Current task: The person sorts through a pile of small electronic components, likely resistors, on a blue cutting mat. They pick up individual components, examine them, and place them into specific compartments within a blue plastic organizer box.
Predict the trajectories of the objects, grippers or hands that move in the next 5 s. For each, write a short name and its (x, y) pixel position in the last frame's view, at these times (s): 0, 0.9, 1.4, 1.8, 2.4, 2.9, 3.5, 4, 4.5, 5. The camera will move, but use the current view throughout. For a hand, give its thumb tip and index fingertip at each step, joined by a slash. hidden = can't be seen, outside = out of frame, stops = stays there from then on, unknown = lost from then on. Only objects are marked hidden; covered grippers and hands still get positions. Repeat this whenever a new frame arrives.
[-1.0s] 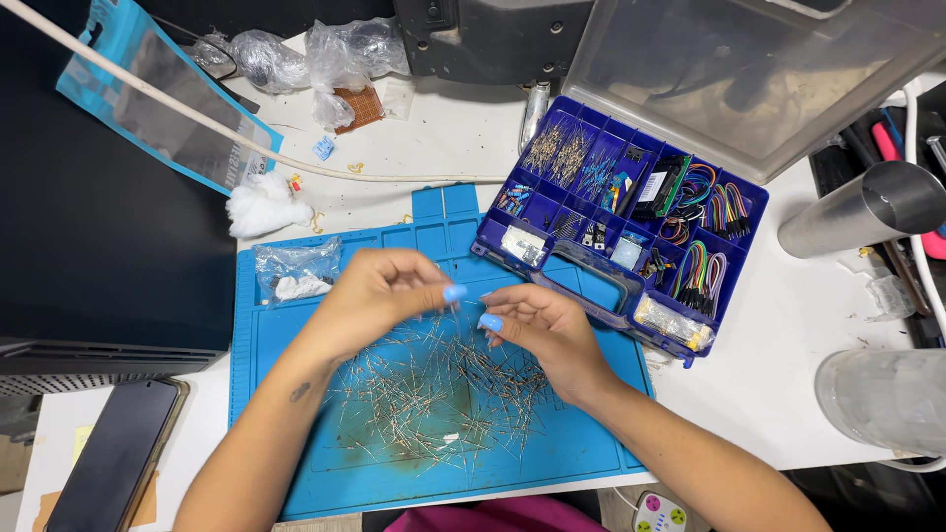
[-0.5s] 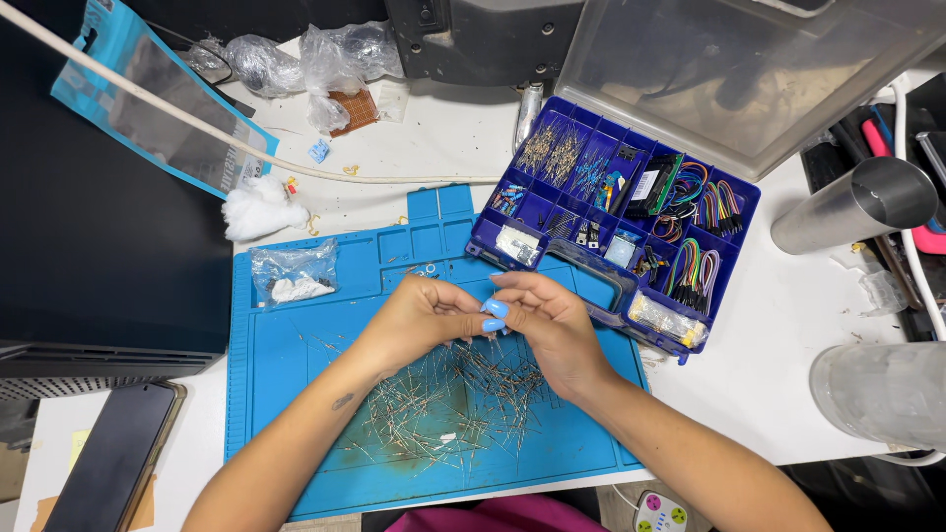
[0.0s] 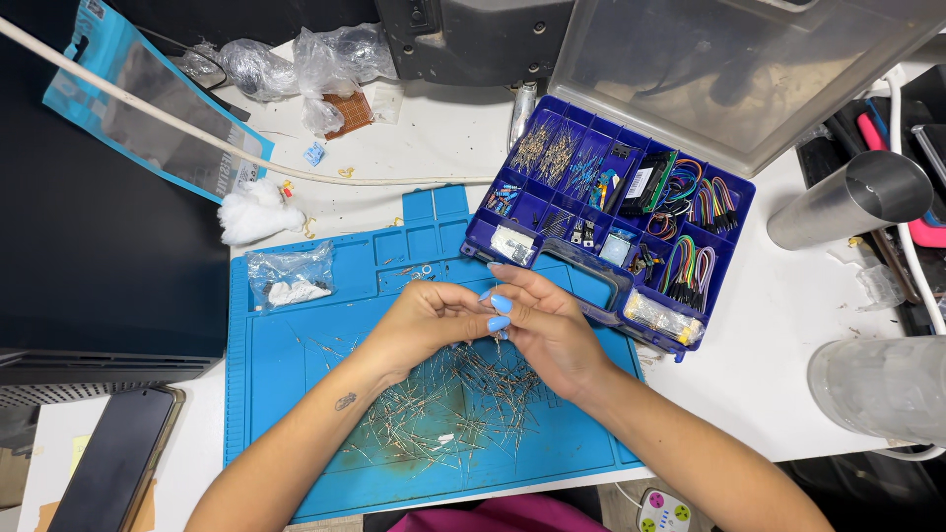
small bunch of tan resistors: (497, 324) (558, 157) (553, 159) stops
loose pile of wire-lead components: (446, 399) (446, 399) (446, 399) (446, 399) (422, 398) (422, 394) (419, 397) (410, 397) (408, 411) (423, 413)
left hand: (501, 323)/(500, 315) (561, 145)/(556, 142) (557, 122)/(570, 121) (434, 265)/(441, 264) (384, 379)/(375, 355) (374, 359)/(363, 351) (383, 365)/(378, 344) (378, 356)/(383, 344) (386, 387)/(376, 372) (385, 385)/(376, 378)
right hand: (500, 300)/(490, 271) (499, 299)/(474, 320) (498, 303)/(478, 326) (475, 331)/(470, 340) (441, 454)/(410, 399) (397, 468)/(378, 416) (404, 450)/(396, 402) (408, 419)/(409, 373) (406, 390)/(404, 371) (410, 382)/(409, 376)

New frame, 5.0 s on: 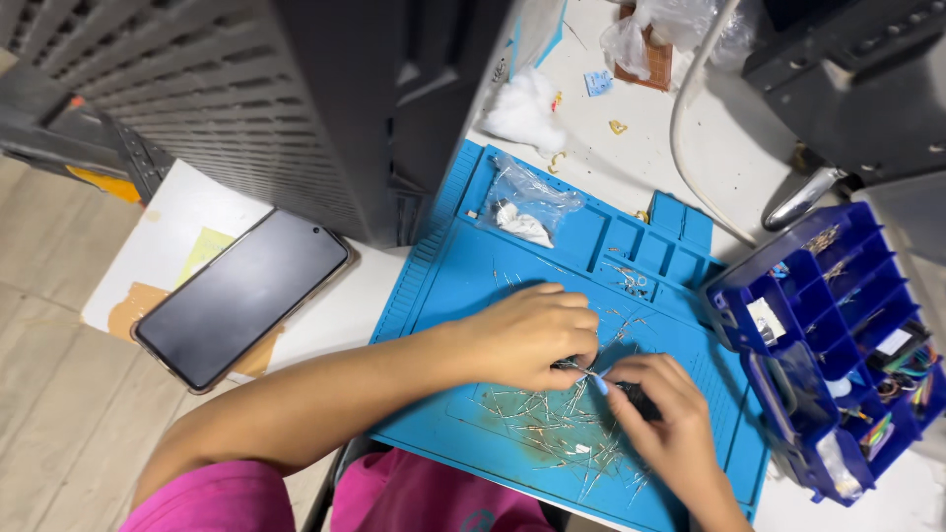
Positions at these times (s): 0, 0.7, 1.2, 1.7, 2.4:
single thin resistor: (584, 371) (619, 372) (623, 359) (645, 352) (634, 349)
left hand: (576, 375)/(574, 365) (611, 364)/(610, 366) (613, 357)/(610, 361) (580, 388)/(579, 379) (602, 360)/(602, 355)
right hand: (606, 388)/(607, 383) (626, 379)/(627, 373) (643, 363)/(630, 362) (661, 356)/(651, 346) (639, 365)/(638, 352)

